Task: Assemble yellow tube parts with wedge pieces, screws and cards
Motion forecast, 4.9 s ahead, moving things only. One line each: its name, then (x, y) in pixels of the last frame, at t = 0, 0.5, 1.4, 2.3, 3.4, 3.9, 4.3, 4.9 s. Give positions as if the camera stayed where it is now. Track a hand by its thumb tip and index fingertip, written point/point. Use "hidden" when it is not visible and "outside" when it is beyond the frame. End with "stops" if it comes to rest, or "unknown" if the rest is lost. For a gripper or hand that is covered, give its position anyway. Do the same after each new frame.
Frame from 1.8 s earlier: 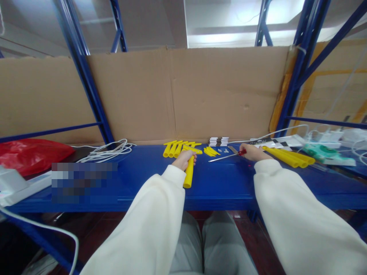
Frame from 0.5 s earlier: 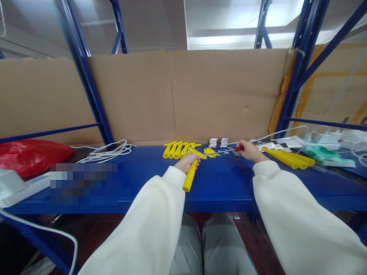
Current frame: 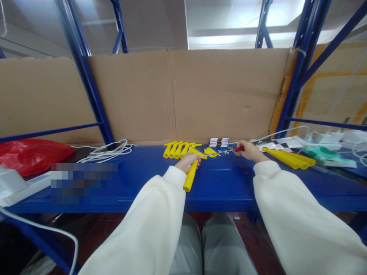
red-handled screwdriver: (229, 150) (226, 150) (217, 155) (217, 154) (217, 157) stops
left hand: (202, 157)/(201, 157) (199, 158)/(200, 157) (193, 159)/(194, 155) stops
right hand: (236, 151)/(236, 148) (236, 150)/(234, 149) (230, 156)/(228, 155) (228, 154)/(229, 154) (223, 161)/(228, 161) (223, 158)/(226, 161) (225, 161)/(228, 159) (225, 161)/(228, 159)

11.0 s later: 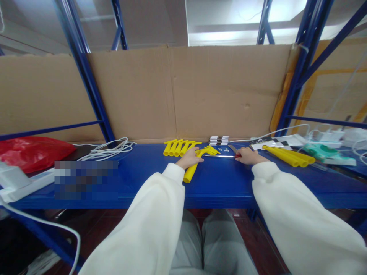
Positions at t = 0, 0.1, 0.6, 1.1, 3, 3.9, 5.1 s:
left hand: (204, 161)/(200, 147) (204, 162)/(200, 149) (203, 162)/(200, 150) (202, 161)/(206, 153) (201, 161)/(206, 154) (203, 161)/(208, 154) (206, 164)/(212, 153)
right hand: (233, 158)/(234, 156) (234, 158)/(234, 157) (236, 155)/(234, 154) (226, 149)/(221, 150) (218, 148)/(216, 150) (210, 153)/(209, 154) (209, 151)/(210, 150)

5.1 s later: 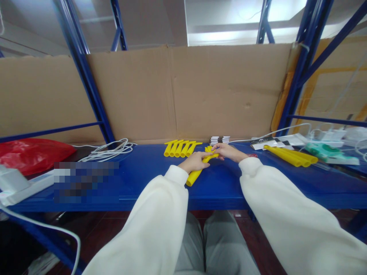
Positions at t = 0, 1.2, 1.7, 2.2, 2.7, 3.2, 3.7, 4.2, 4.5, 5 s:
yellow tube with T-shaped head: (198, 170) (197, 160) (198, 162) stops
left hand: (208, 164)/(214, 153) (205, 151)/(203, 144) (208, 153)/(207, 145) (210, 157)/(210, 148) stops
right hand: (211, 152)/(211, 150) (229, 151)/(224, 151) (228, 152)/(224, 153) (229, 151)/(226, 153) (226, 152)/(225, 154) (229, 152)/(226, 154) (227, 152)/(225, 154) (228, 152)/(226, 154) (228, 151)/(226, 154) (211, 143)/(213, 145)

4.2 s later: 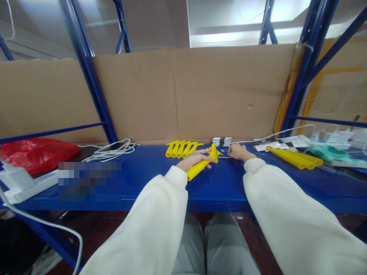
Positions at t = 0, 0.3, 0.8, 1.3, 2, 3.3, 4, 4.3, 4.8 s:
right hand: (230, 153)/(228, 156) (230, 152)/(228, 155) (213, 144)/(215, 146) (211, 148)/(213, 149) (209, 151)/(213, 152) (208, 153)/(214, 150) (210, 151)/(213, 148) stops

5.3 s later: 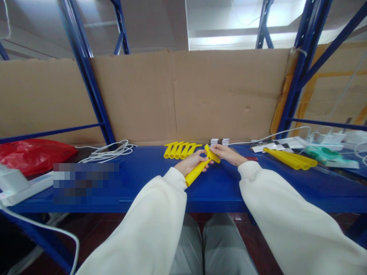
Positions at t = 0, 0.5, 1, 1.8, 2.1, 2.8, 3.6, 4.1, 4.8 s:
yellow tube with T-shaped head: (198, 169) (195, 164) (194, 164) (195, 166) (196, 167) (196, 167) (196, 166) (195, 167) (191, 166)
red-handled screwdriver: (249, 159) (249, 159) (231, 159) (226, 152) (225, 151) (225, 150) (224, 149) (223, 149) (221, 151)
left hand: (208, 159)/(209, 151) (199, 154)/(197, 145) (197, 155)/(194, 146) (198, 157)/(198, 149) (200, 157)/(199, 149) (200, 157)/(200, 149) (200, 157)/(200, 149) (200, 158)/(200, 149) (196, 158)/(197, 148)
right hand: (208, 148)/(210, 151) (224, 151)/(227, 153) (232, 160)/(237, 159) (233, 155)/(235, 155) (232, 154)/(235, 155) (231, 154)/(235, 154) (234, 152)/(237, 151) (234, 152)/(236, 151) (227, 157)/(234, 156)

